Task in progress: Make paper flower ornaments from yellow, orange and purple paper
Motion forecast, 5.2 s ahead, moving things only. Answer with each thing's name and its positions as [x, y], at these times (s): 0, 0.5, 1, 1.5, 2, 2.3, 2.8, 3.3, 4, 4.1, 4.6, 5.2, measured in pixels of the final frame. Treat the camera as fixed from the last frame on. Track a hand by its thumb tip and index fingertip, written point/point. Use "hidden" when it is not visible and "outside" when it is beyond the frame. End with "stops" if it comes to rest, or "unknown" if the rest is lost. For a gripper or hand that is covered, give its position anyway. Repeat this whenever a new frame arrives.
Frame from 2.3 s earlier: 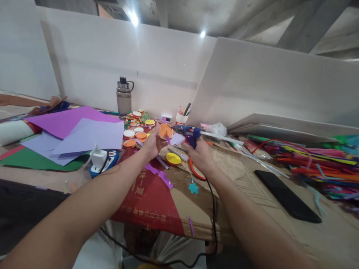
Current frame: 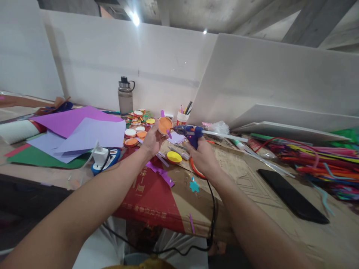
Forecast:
orange paper disc with purple tabs: [165, 126] [167, 128] [170, 131] [169, 129] [169, 130] [168, 128] [169, 129] [166, 127] [167, 127] [166, 127] [168, 128] [172, 134]
left hand: [158, 119]/[165, 122] [161, 121]/[168, 123] [164, 123]/[172, 125] [162, 122]/[171, 125] [164, 121]/[174, 125] [163, 119]/[173, 123] [164, 121]/[174, 124] [158, 117]/[170, 121] [161, 119]/[173, 121] [160, 118]/[173, 121] [163, 120]/[174, 123] [167, 122]/[178, 126]

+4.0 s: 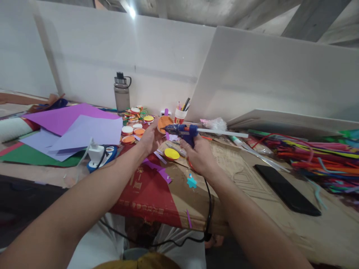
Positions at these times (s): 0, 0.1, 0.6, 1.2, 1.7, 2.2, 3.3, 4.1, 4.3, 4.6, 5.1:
orange paper disc with purple tabs: [164, 124] [164, 123] [165, 125] [169, 130] [164, 123] [162, 121] [169, 130] [169, 130] [166, 127] [165, 124] [165, 122]
blue hot glue gun: [186, 132] [185, 132] [186, 131] [190, 128] [189, 130] [193, 129] [190, 129] [191, 129] [189, 131] [187, 132] [196, 127]
left hand: [158, 115]/[170, 118] [157, 114]/[170, 117] [160, 116]/[172, 120] [163, 118]/[175, 122] [155, 113]/[168, 116] [152, 112]/[164, 113] [161, 116]/[177, 122] [159, 117]/[176, 122] [157, 115]/[173, 122] [155, 112]/[171, 121] [154, 111]/[168, 117]
right hand: [181, 139]/[179, 134] [181, 139]/[179, 133] [180, 139]/[180, 131] [185, 135]/[184, 130] [184, 137]/[184, 132] [188, 135]/[186, 131] [184, 136]/[183, 130] [184, 136]/[183, 132] [182, 138]/[181, 132] [182, 139]/[180, 136] [190, 135]/[189, 135]

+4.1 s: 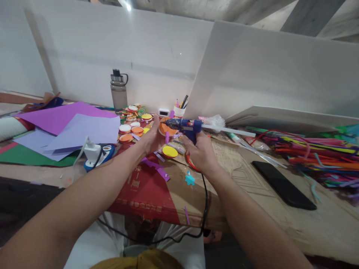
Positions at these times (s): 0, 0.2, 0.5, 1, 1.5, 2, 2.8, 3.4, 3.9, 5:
orange paper disc with purple tabs: [167, 128] [164, 125] [162, 122] [162, 120] [163, 119] [166, 121] [164, 120] [163, 120] [161, 119] [159, 119]
blue hot glue gun: [188, 127] [186, 128] [184, 129] [193, 125] [195, 124] [198, 123] [197, 124] [236, 143] [218, 144] [228, 152]
yellow paper disc: [170, 151] [170, 151] [170, 151] [170, 151] [170, 151] [170, 151] [170, 151] [170, 151] [170, 151] [174, 138]
left hand: [156, 115]/[173, 120] [155, 113]/[171, 120] [152, 110]/[168, 119] [151, 109]/[166, 115] [155, 111]/[163, 111] [158, 112]/[169, 116] [155, 111]/[164, 113] [154, 111]/[162, 118] [151, 110]/[161, 117] [151, 111]/[163, 115]
right hand: [182, 134]/[180, 129] [180, 136]/[179, 130] [179, 137]/[178, 134] [187, 132]/[186, 133] [189, 132]/[189, 128] [191, 131]/[191, 127] [191, 131]/[190, 128] [228, 143]/[229, 148] [219, 141]/[225, 144] [172, 146]/[173, 131]

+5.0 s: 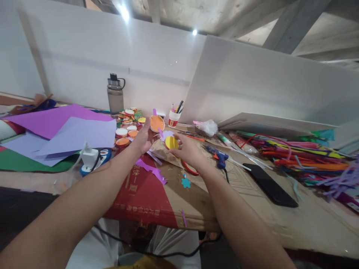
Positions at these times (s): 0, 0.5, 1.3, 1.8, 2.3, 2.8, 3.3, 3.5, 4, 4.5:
orange paper disc with purple tabs: [157, 124] [167, 131] [168, 132] [169, 133] [169, 132] hidden hidden hidden hidden hidden
yellow paper disc: [171, 143] [174, 132] [173, 134] [173, 135] [174, 134] [172, 133] [170, 131] [172, 132] [174, 135] [175, 134]
left hand: [149, 116]/[160, 120] [165, 128]/[174, 125] [166, 132]/[176, 127] [167, 136]/[173, 127] [169, 137]/[175, 124] [165, 128]/[174, 126] [161, 122]/[172, 129] [163, 126]/[171, 126] [173, 133]/[176, 131] [173, 133]/[172, 131]
right hand: [169, 150]/[170, 136] [171, 141]/[174, 122] [171, 143]/[173, 125] [170, 144]/[173, 125] [170, 142]/[175, 123] [172, 139]/[174, 123] [179, 134]/[174, 128] [176, 135]/[175, 127] [175, 139]/[178, 127] [179, 134]/[177, 130]

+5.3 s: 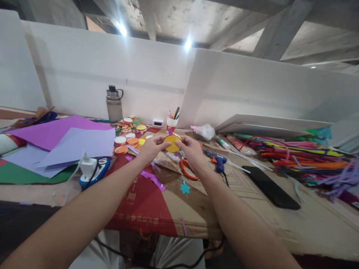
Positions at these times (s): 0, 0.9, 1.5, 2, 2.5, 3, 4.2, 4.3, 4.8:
yellow paper disc: [173, 143] [171, 144] [172, 144] [176, 142] [165, 137] [165, 137] [166, 150] [165, 153] [165, 157]
left hand: [172, 143]/[172, 140] [175, 144]/[174, 142] [173, 143]/[172, 142] [172, 142]/[177, 138] [161, 138]/[163, 139] [161, 138]/[162, 139] [158, 131]/[161, 138] [158, 133]/[158, 138] [160, 137]/[158, 143]
right hand: [175, 141]/[174, 140] [173, 142]/[172, 139] [174, 142]/[172, 139] [177, 138]/[175, 137] [179, 136]/[178, 140] [177, 138]/[176, 143] [168, 150]/[169, 150] [167, 152]/[167, 150] [171, 151]/[168, 151]

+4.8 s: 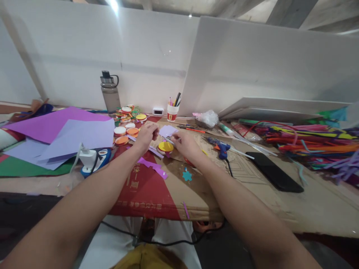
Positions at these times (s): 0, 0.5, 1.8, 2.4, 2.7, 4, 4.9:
left hand: [159, 126]/[158, 132] [161, 137]/[159, 142] [163, 148]/[165, 144] [162, 141]/[162, 141] [161, 134]/[159, 138] [208, 183]/[223, 201] [171, 135]/[169, 143]
right hand: [171, 139]/[169, 140] [169, 151]/[170, 152] [170, 155]/[169, 153] [170, 150]/[170, 145] [174, 137]/[172, 138] [176, 131]/[173, 133] [170, 136]/[169, 138]

